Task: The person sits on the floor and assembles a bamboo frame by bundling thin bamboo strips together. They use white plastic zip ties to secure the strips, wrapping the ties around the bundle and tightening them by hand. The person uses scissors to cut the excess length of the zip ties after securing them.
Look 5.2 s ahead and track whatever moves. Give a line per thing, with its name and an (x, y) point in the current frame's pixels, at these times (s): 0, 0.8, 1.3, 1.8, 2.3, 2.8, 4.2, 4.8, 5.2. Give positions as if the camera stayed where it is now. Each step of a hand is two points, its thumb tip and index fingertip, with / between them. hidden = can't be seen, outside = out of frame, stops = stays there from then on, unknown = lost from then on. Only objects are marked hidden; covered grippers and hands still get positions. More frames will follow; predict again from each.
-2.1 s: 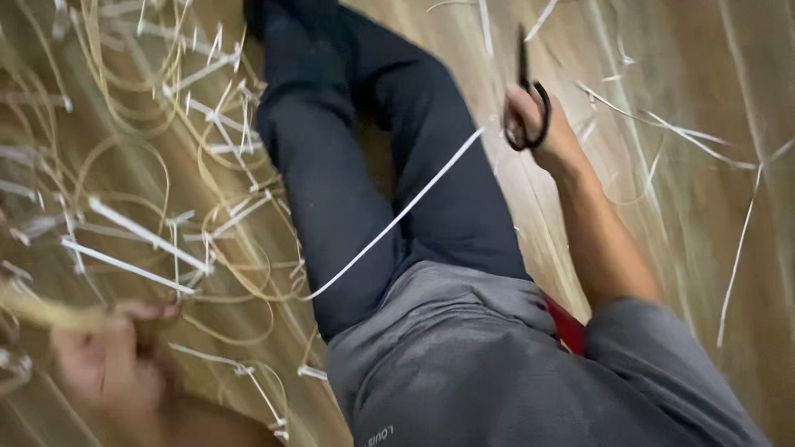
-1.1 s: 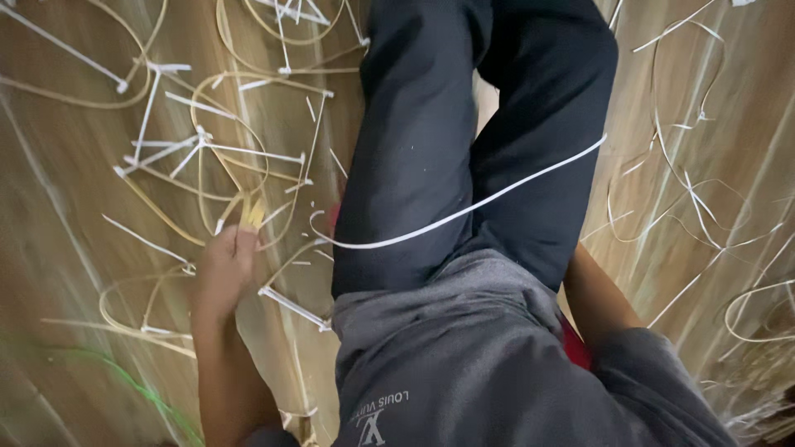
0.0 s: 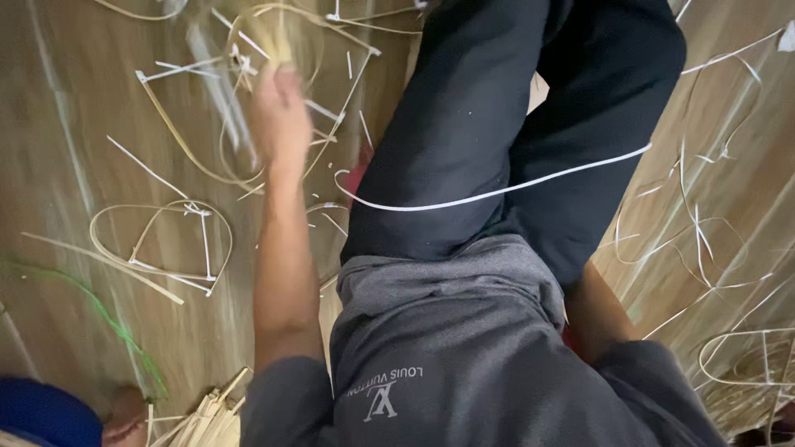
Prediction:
bundle of bent bamboo frames with white crossbars: (255, 62) (170, 238) (193, 85) (132, 110) (232, 84) (203, 41) (286, 127) (290, 142) (309, 130)
left hand: (288, 75)/(290, 70) (218, 168)/(200, 188) (273, 57)/(253, 42) (218, 77)/(211, 77) (283, 22)/(284, 32) (222, 91)/(229, 86) (282, 182)/(286, 176) (267, 137)/(278, 156) (292, 140)/(299, 149)
right hand: (522, 182)/(526, 193) (528, 190)/(532, 199) (525, 198)/(530, 206) (530, 200)/(532, 206) (540, 216)/(542, 221) (543, 213)/(546, 217) (350, 138)/(315, 71) (311, 118)/(265, 91) (330, 121)/(311, 98)

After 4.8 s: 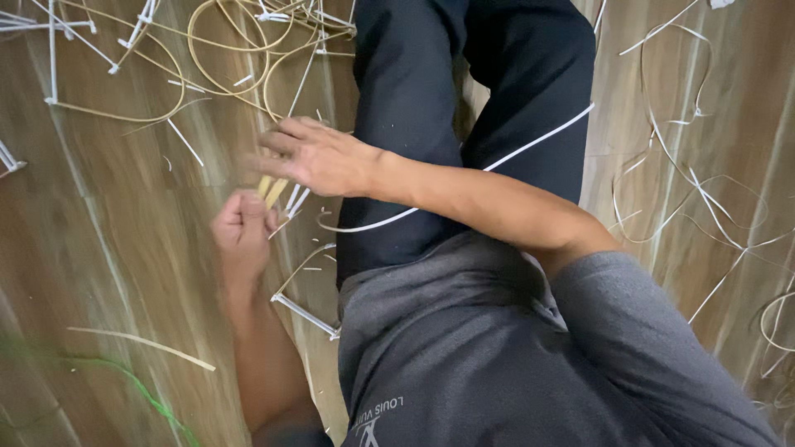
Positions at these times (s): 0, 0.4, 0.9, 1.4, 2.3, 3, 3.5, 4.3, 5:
bundle of bent bamboo frames with white crossbars: (276, 192) (291, 179) (291, 178) (292, 176) (302, 189) (278, 194) (256, 169) (272, 195) (271, 194)
left hand: (256, 194)/(269, 207) (279, 192)/(287, 197) (274, 183)/(281, 198) (284, 185)/(285, 196) (293, 207)/(295, 211) (256, 222)/(262, 228) (233, 208)/(241, 218) (267, 217)/(273, 213) (261, 211)/(266, 222)
right hand: (288, 168)/(244, 156) (308, 167)/(287, 152) (302, 167)/(293, 164) (312, 162)/(303, 158) (316, 174)/(317, 170) (309, 172)/(288, 157) (303, 160)/(275, 135) (288, 182)/(272, 176) (291, 183)/(267, 176)

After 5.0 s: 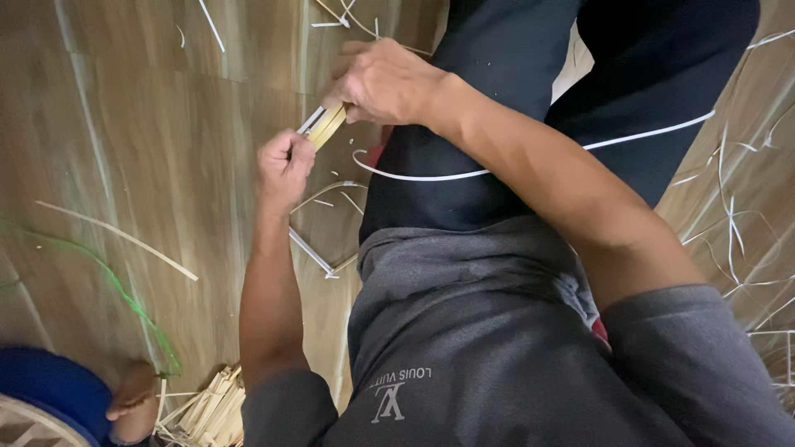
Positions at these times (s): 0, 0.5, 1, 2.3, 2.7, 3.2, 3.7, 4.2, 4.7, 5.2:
bundle of bent bamboo frames with white crossbars: (325, 125) (329, 126) (337, 123) (329, 120) (324, 110) (325, 109) stops
left hand: (309, 140)/(309, 154) (313, 143)/(317, 151) (323, 141)/(325, 148) (316, 132)/(321, 144) (309, 122)/(312, 138) (307, 123)/(312, 139) (308, 121)/(314, 138) stops

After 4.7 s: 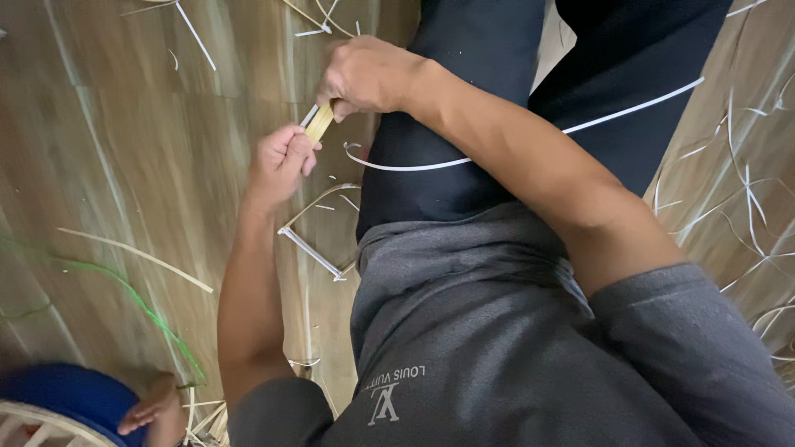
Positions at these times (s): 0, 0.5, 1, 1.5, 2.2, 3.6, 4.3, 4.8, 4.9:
bundle of bent bamboo frames with white crossbars: (318, 122) (318, 116) (240, 94) (232, 78) (201, 53) outside outside hidden outside
long white plastic tie: (463, 161) (463, 161) (463, 161) (463, 161) (532, 120) outside (595, 32) outside outside
left hand: (306, 135)/(316, 149) (304, 130)/(312, 148) (199, 145)/(217, 168) (143, 152)/(178, 168) (80, 175)/(104, 184) outside/(167, 27) outside outside unknown
right hand: (341, 118)/(325, 106) (343, 120)/(324, 100) (524, 67)/(521, 16) (572, 153)/(570, 117) (413, 186)/(399, 174) (767, 14)/outside (658, 80)/(733, 35) outside outside

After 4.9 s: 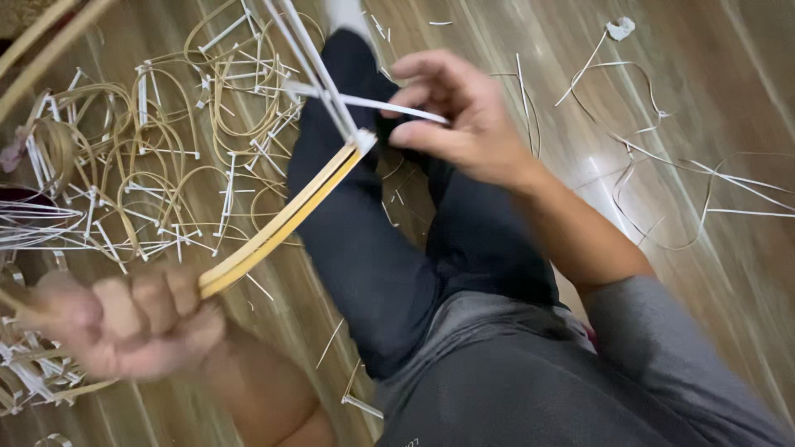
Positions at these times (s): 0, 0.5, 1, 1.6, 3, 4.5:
bundle of bent bamboo frames with white crossbars: (199, 180) (370, 236) (357, 245) (355, 251) (371, 236) (353, 204)
long white plastic tie: (385, 107) (404, 228) (485, 176) (379, 230) (504, 170) (340, 253)
left hand: (50, 316)/(99, 325) (338, 254)/(341, 278) (330, 271)/(333, 284) (314, 292)/(321, 292) (360, 257)/(363, 279) (335, 256)/(342, 267)
right hand: (403, 131)/(402, 75) (406, 250)/(395, 202) (385, 242)/(370, 223) (400, 237)/(383, 218) (401, 243)/(381, 217) (373, 252)/(362, 253)

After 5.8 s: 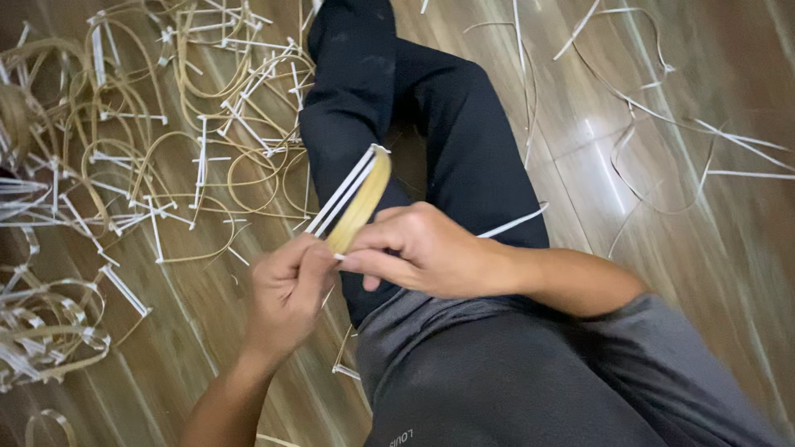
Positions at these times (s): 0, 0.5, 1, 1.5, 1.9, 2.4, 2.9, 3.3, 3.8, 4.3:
bundle of bent bamboo frames with white crossbars: (355, 201) (343, 226) (348, 239) (357, 215) (357, 212) (359, 208) (345, 212) (371, 220) (361, 215) (329, 198)
long white plastic tie: (497, 231) (370, 218) (369, 244) (511, 227) (495, 244) (488, 238) (332, 247) (503, 233) (282, 216) (462, 179)
left hand: (320, 247)/(330, 270) (301, 254)/(309, 277) (322, 262)/(329, 277) (313, 246)/(326, 266) (313, 245)/(320, 260) (313, 246)/(315, 264) (286, 244)/(290, 257) (278, 254)/(285, 270) (278, 237)/(304, 232) (319, 254)/(325, 240)
right hand: (358, 272)/(353, 263) (359, 259)/(338, 190) (362, 257)/(334, 223) (369, 273)/(372, 265) (358, 248)/(353, 260) (347, 248)/(348, 257) (347, 254)/(338, 249) (314, 231)/(298, 230) (283, 212)/(269, 192) (346, 269)/(337, 225)

